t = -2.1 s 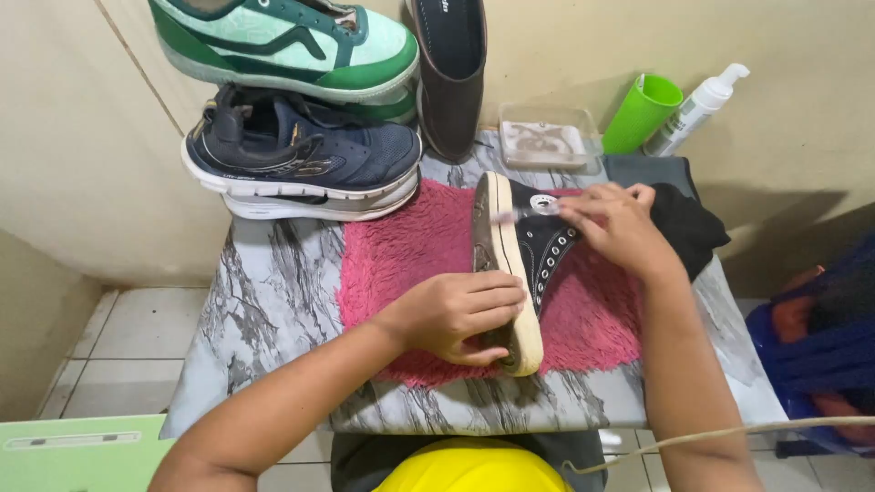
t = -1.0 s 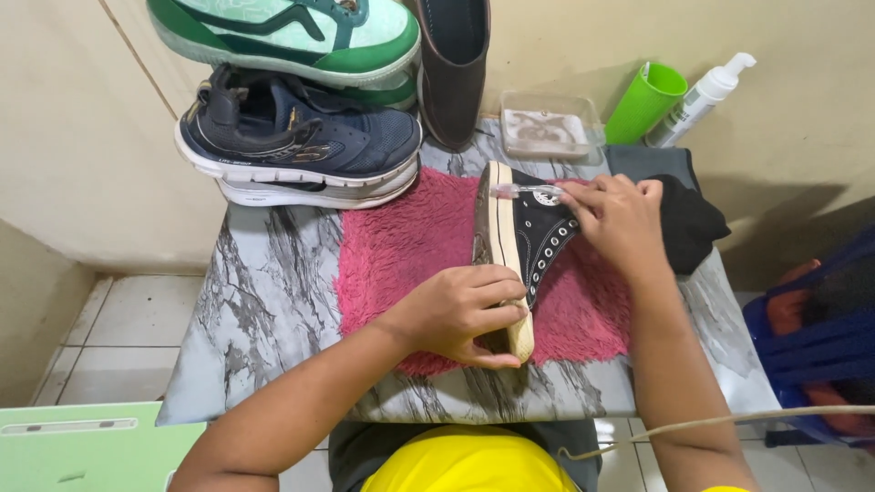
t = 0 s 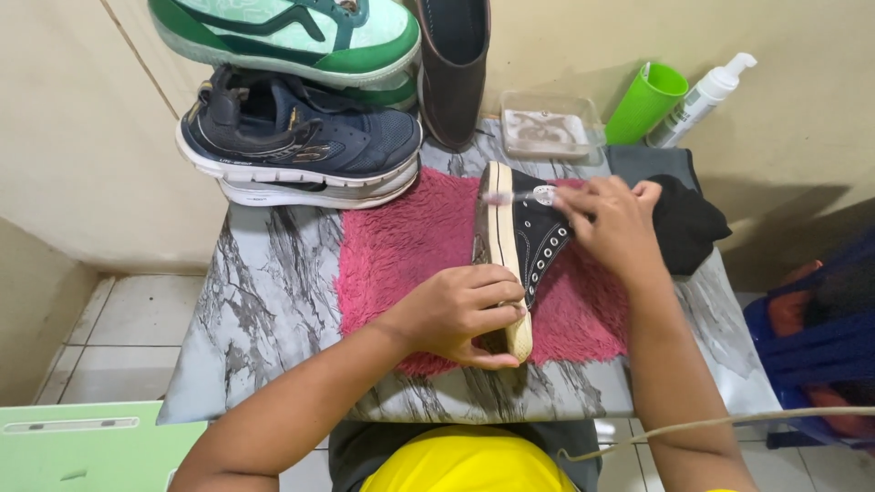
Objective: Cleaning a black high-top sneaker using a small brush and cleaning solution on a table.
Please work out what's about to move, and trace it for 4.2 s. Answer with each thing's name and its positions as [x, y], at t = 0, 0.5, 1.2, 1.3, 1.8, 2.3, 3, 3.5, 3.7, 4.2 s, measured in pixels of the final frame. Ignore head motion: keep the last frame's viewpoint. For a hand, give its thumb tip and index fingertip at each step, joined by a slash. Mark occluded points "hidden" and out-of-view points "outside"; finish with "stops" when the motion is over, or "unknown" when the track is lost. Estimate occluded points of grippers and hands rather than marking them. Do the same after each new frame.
clear toothbrush with pink bristles: [536, 195] [535, 202] [531, 201] [514, 220] [540, 200] [530, 238] [533, 240] [544, 213] [543, 224] [536, 226]
right hand: [555, 208]/[554, 198] [555, 208]/[554, 203] [550, 207]/[552, 201] [534, 220]/[533, 214] [561, 209]/[559, 199] [549, 239]/[542, 232] [552, 243]/[544, 232] [564, 220]/[561, 212] [559, 229]/[553, 218] [550, 230]/[549, 219]

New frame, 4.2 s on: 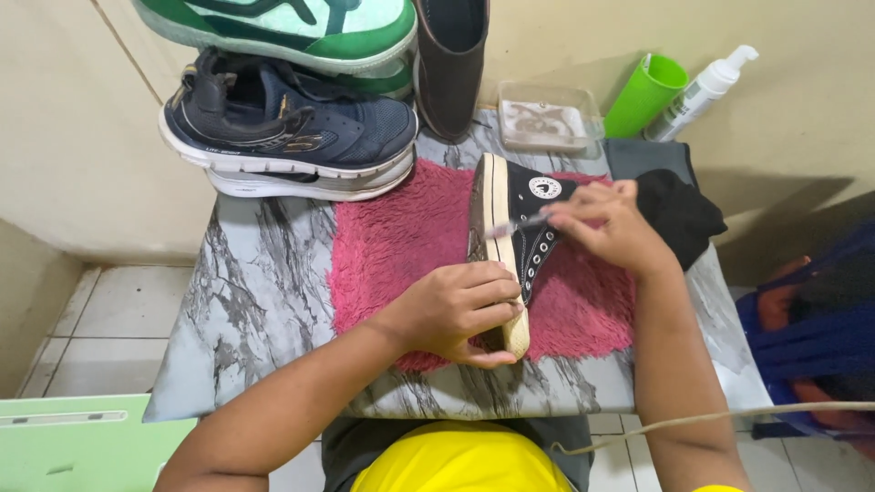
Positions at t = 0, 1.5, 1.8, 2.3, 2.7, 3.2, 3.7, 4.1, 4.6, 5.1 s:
clear toothbrush with pink bristles: [535, 220] [517, 199] [522, 205] [550, 150] [575, 114] [557, 122] [576, 99] [572, 105] [576, 121] [591, 103]
right hand: [549, 225]/[548, 214] [531, 203]/[533, 195] [537, 208]/[537, 198] [573, 167]/[564, 156] [593, 123]/[586, 116] [566, 128]/[560, 123] [586, 111]/[587, 105] [591, 116]/[591, 121] [594, 121]/[586, 142] [603, 115]/[598, 130]

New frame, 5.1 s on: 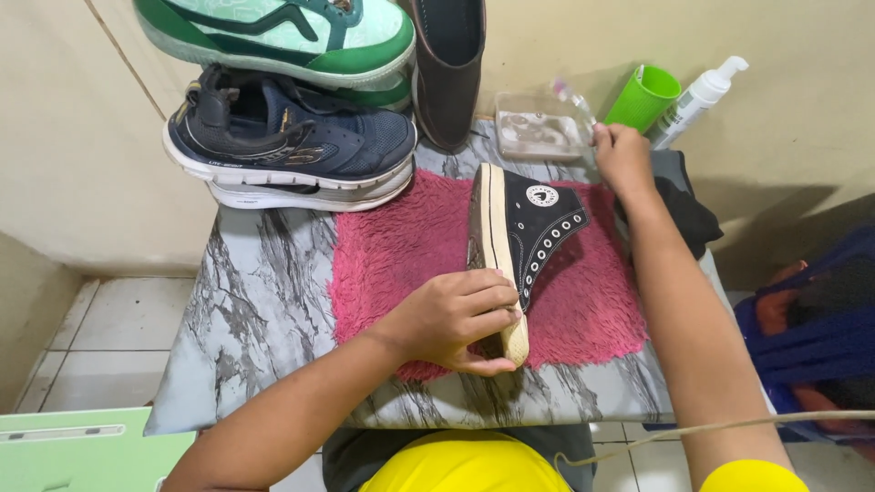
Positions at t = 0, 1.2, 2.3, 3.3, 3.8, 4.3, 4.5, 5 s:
clear toothbrush with pink bristles: [585, 113] [564, 153] [528, 182] [526, 185] [531, 170] [519, 196] [553, 147] [529, 205]
right hand: [597, 125]/[592, 140] [586, 180]/[582, 164] [557, 197]/[544, 185] [555, 193]/[539, 187] [553, 183]/[547, 171] [543, 201]/[533, 193] [569, 165]/[567, 151] [550, 211]/[538, 199]

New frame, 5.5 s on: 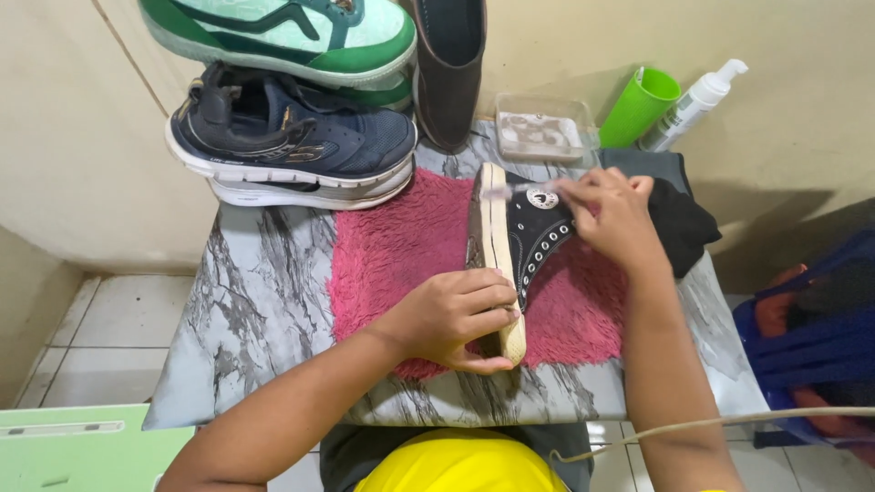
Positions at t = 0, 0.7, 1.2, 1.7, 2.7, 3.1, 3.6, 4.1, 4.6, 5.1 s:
clear toothbrush with pink bristles: [535, 187] [529, 220] [528, 216] [531, 247] [528, 236] [528, 271] [523, 260] [530, 265] stops
left hand: [517, 366]/[507, 320] [516, 365]/[505, 320] [512, 369]/[509, 326] [508, 377]/[505, 343] [502, 370]/[496, 351] [506, 373]/[498, 351] [500, 370]/[496, 350] [487, 381]/[491, 351] [457, 208]/[473, 207] [488, 158]/[509, 182]
right hand: [567, 204]/[557, 193] [553, 223]/[539, 218] [554, 226]/[542, 211] [553, 248]/[540, 240] [554, 240]/[541, 234] [549, 266]/[537, 258] [546, 256]/[536, 250] stops

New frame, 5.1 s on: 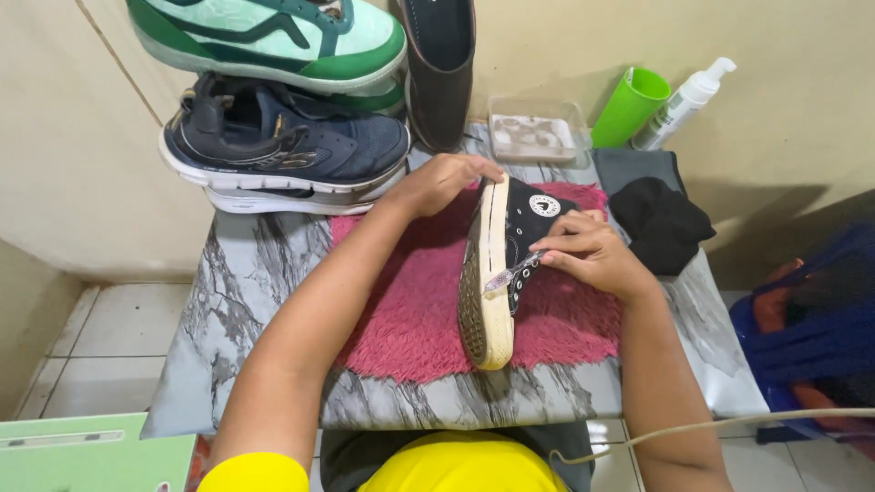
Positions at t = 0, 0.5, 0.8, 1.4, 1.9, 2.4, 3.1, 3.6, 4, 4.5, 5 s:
clear toothbrush with pink bristles: [526, 264] [532, 253] [527, 249] [520, 258] [518, 309] [526, 263] [525, 279] [518, 298] [526, 264] [522, 308] [521, 285]
left hand: [479, 160]/[501, 183] [493, 174]/[501, 179] stops
right hand: [538, 261]/[534, 249] [550, 244]/[546, 238] [541, 237]/[542, 238] [537, 245]/[540, 246] [525, 295]/[521, 286] [541, 252]/[545, 247] [536, 266]/[541, 261] [526, 286]/[526, 277] [541, 253]/[543, 248] [528, 296]/[529, 285] [532, 274]/[536, 265]

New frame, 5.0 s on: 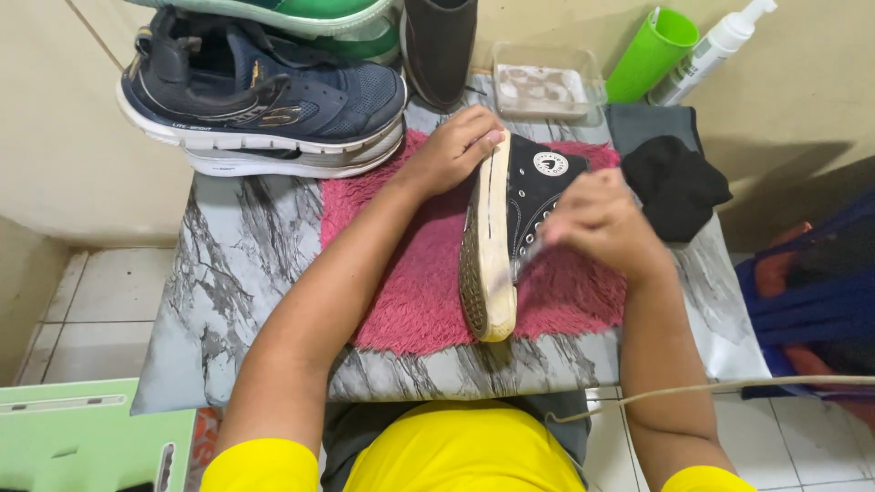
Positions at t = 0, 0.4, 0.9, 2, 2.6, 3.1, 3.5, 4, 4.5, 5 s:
clear toothbrush with pink bristles: [528, 256] [530, 228] [538, 250] [534, 188] [544, 173] [549, 179] [546, 171] [524, 214] [534, 153] [532, 187]
right hand: [541, 244]/[544, 233] [547, 220]/[550, 213] [542, 238]/[537, 228] [553, 179]/[555, 188] [566, 167]/[561, 174] [564, 172]/[565, 178] [564, 169]/[569, 172] [539, 204]/[542, 206] [556, 149]/[570, 151] [545, 178]/[553, 181]

